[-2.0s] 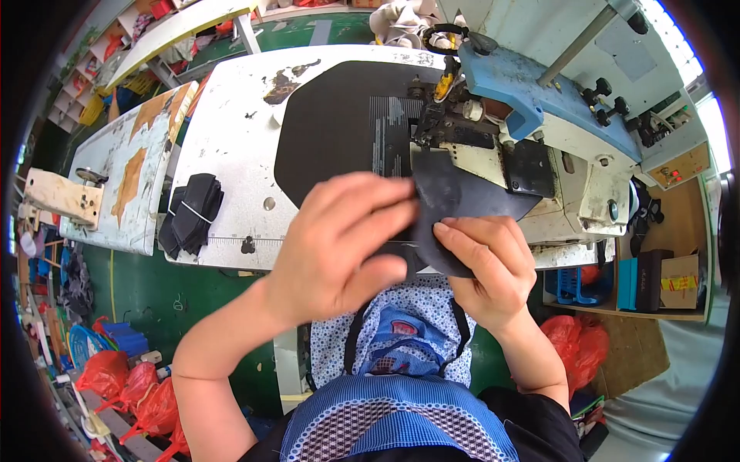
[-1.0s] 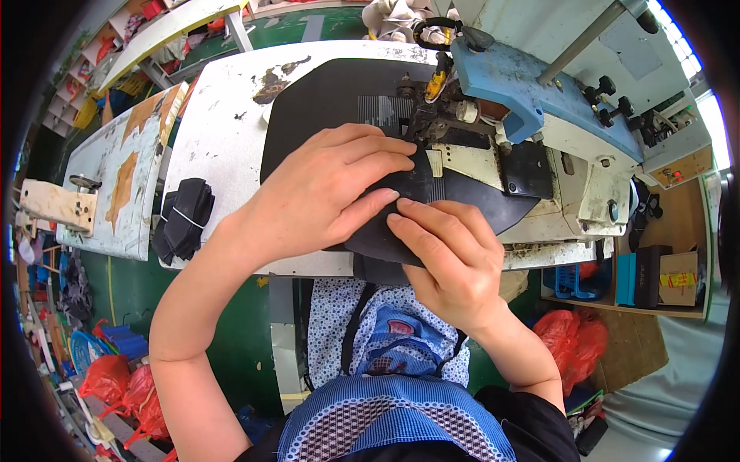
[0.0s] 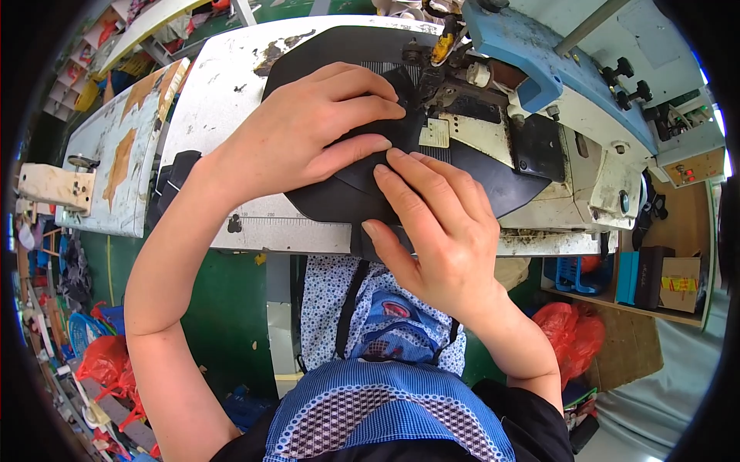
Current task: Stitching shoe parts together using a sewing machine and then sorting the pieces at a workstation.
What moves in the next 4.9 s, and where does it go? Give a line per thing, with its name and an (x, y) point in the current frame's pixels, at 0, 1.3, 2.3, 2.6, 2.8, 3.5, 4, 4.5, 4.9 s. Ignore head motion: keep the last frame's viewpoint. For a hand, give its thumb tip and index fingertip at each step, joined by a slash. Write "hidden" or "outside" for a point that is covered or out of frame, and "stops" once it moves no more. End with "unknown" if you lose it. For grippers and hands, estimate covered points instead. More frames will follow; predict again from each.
black shoe upper piece: (372, 139) (246, 108) (249, 164) stops
black shoe upper piece: hidden (381, 231) (356, 214) (359, 208) (387, 199) (422, 218) (404, 179) (385, 175) (372, 155)
left hand: (371, 144)/(394, 118) (241, 105)/(247, 93) (385, 224)/(380, 220) (385, 223)/(382, 217) (420, 235)/(409, 228) (405, 227)/(410, 180) (389, 178)/(409, 141) (372, 162)/(402, 136) (366, 155)/(396, 129)
right hand: (384, 222)/(387, 173) (410, 265)/(408, 246) (394, 249)/(390, 225) (398, 217)/(402, 211) (419, 190)/(422, 171) (453, 249)/(442, 221) (425, 227)/(420, 196) (404, 228)/(393, 195) (396, 209)/(386, 172)

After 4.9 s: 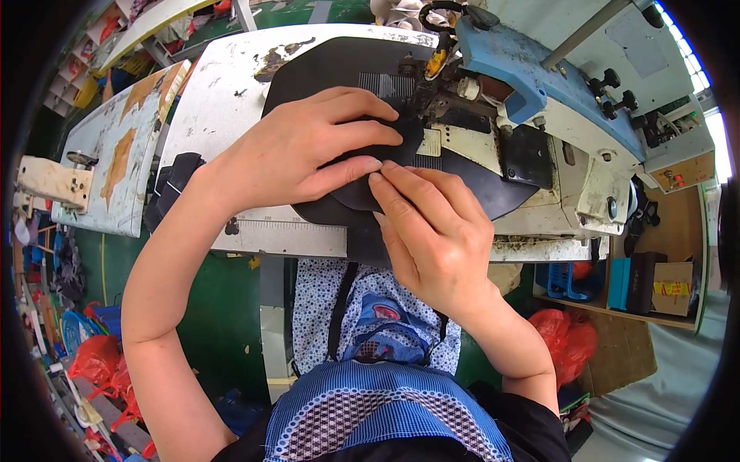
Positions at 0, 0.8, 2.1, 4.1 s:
black shoe upper piece: (370, 162) (383, 121) (261, 154) (261, 154)
black shoe upper piece: hidden hidden (347, 243) (403, 160)
left hand: (364, 162)/(393, 138) (382, 133)/(387, 102) (347, 261)/(350, 247) (376, 161)/(396, 140)
right hand: (392, 214)/(383, 178) (410, 195)/(411, 171) (383, 261)/(381, 251) (402, 235)/(392, 211)

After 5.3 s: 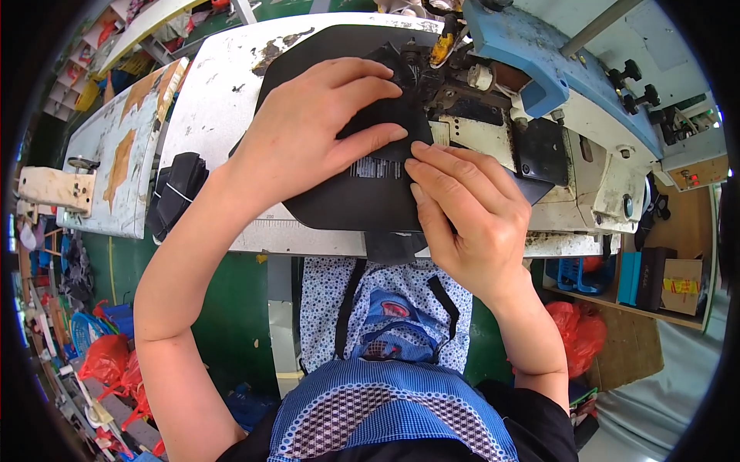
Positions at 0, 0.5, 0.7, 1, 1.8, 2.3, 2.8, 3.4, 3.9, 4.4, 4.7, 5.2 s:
black shoe upper piece: (382, 110) (367, 65) (355, 56) (250, 143) (245, 137) (245, 137) hidden hidden hidden hidden hidden hidden
black shoe upper piece: hidden hidden hidden (364, 252) (383, 207) (398, 175) (372, 184) (391, 140) (389, 109) (365, 62) (258, 63) (243, 131)
left hand: (385, 130)/(392, 91) (373, 76)/(375, 44) (359, 62)/(356, 41) (255, 136)/(255, 119) (387, 352)/(390, 338) (394, 174)/(415, 136) (369, 157)/(401, 135) (368, 146)/(391, 117) (381, 115)/(389, 86) (373, 64)/(373, 39) (259, 61)/(264, 52) (372, 288)/(371, 280)
right hand: (423, 192)/(421, 167) (412, 183)/(414, 149) (421, 183)/(421, 152) (399, 264)/(396, 249) (444, 247)/(433, 223) (419, 232)/(409, 200) (392, 242)/(382, 204) (379, 230)/(383, 175) (397, 217)/(412, 162) (398, 200)/(412, 149) (432, 275)/(433, 259) (409, 235)/(402, 229)

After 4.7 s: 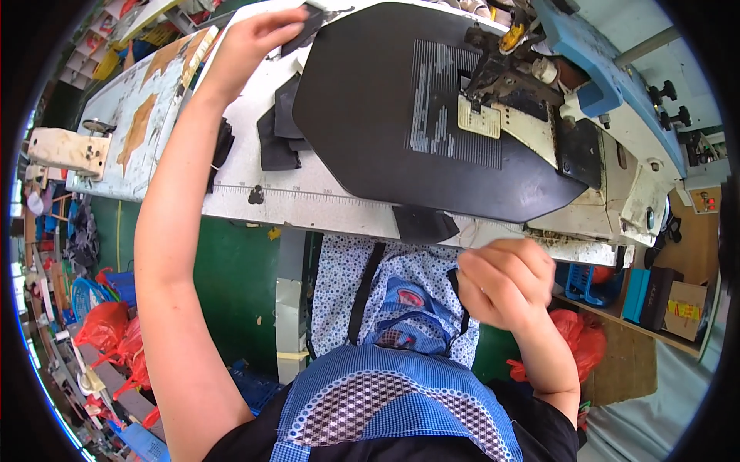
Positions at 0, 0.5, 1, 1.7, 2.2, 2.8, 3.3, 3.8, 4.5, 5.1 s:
black shoe upper piece: (301, 30) (280, 96) (280, 96) (280, 96) (280, 96) hidden hidden hidden hidden hidden
black shoe upper piece: (424, 224) (414, 225) (462, 331) (485, 164) (457, 150) (446, 132) (455, 89) (438, 46) (292, 97) (284, 91)
black shoe upper piece: hidden hidden hidden hidden hidden hidden (429, 226) (429, 226) (415, 221) (458, 173)
left hand: (298, 31)/(302, 23) (393, 273)/(394, 265) (417, 262)/(427, 233) (466, 208)/(460, 132) (420, 160)/(455, 127) (418, 123)/(441, 101) (431, 108)/(442, 77) (426, 60)/(429, 35) (302, 130)/(304, 108) (431, 324)/(433, 305)
right hand: (461, 263)/(467, 246) (434, 222)/(428, 216) (490, 311)/(492, 303) (472, 211)/(473, 181) (449, 215)/(447, 187) (430, 201)/(439, 165) (446, 188)/(462, 151) (440, 180)/(459, 129) (437, 237)/(432, 221) (495, 236)/(486, 196)

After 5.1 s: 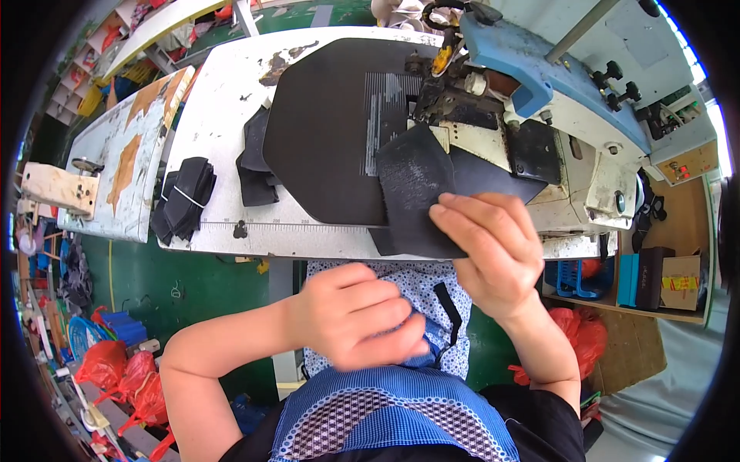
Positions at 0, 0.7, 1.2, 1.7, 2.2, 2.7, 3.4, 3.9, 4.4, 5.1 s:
black shoe upper piece: (417, 191) (407, 181) (408, 176) (403, 182) (398, 180) (388, 173) (395, 138) (390, 113) (369, 62) (259, 144)
left hand: (412, 333)/(411, 314) (396, 174)/(412, 140) (391, 164)/(407, 130) (389, 171)/(409, 143) (384, 173)/(409, 146) (380, 156)/(410, 133) (385, 153)/(400, 124) (391, 134)/(399, 92) (360, 78)/(365, 51) (361, 271)/(373, 258)
right hand: (461, 244)/(444, 208) (430, 230)/(412, 195) (428, 222)/(416, 188) (419, 237)/(402, 206) (412, 237)/(398, 204) (409, 230)/(397, 192) (421, 207)/(413, 171) (421, 194)/(420, 164) (418, 187)/(421, 154) (405, 238)/(399, 227)

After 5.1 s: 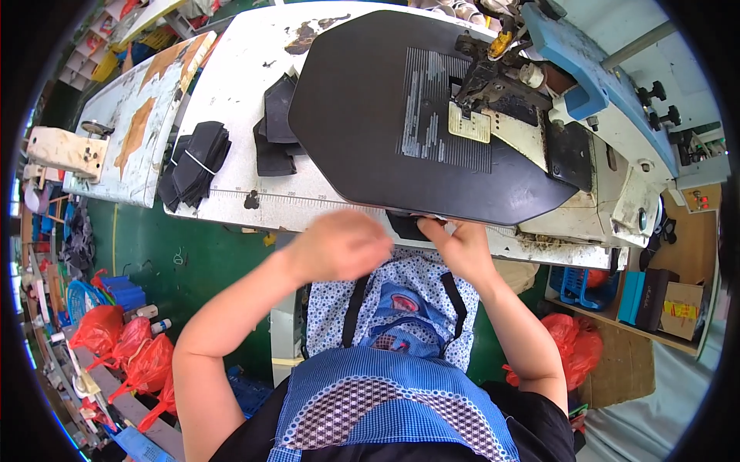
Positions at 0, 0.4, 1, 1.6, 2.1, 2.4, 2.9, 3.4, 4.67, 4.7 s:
black shoe upper piece: (410, 226) (389, 308) (455, 171) (433, 175) (387, 189) (320, 298) (305, 345) (308, 336) stops
left hand: (374, 256)/(388, 243) (402, 258)/(413, 229) (456, 180)/(451, 138) (415, 162)/(441, 137) (380, 179)/(383, 118) (294, 207)/(286, 206) (263, 328)/(272, 333) (219, 327)/(228, 337) (257, 318)/(275, 305) (260, 316)/(281, 305)
right hand: (422, 226)/(417, 214) (437, 328)/(439, 329) (469, 223)/(462, 189) (442, 235)/(431, 200) (425, 258)/(401, 236) (402, 306)/(359, 311) (308, 344)/(287, 316) (308, 337)/(322, 336) (296, 324)/(308, 333) (294, 326)/(308, 335)

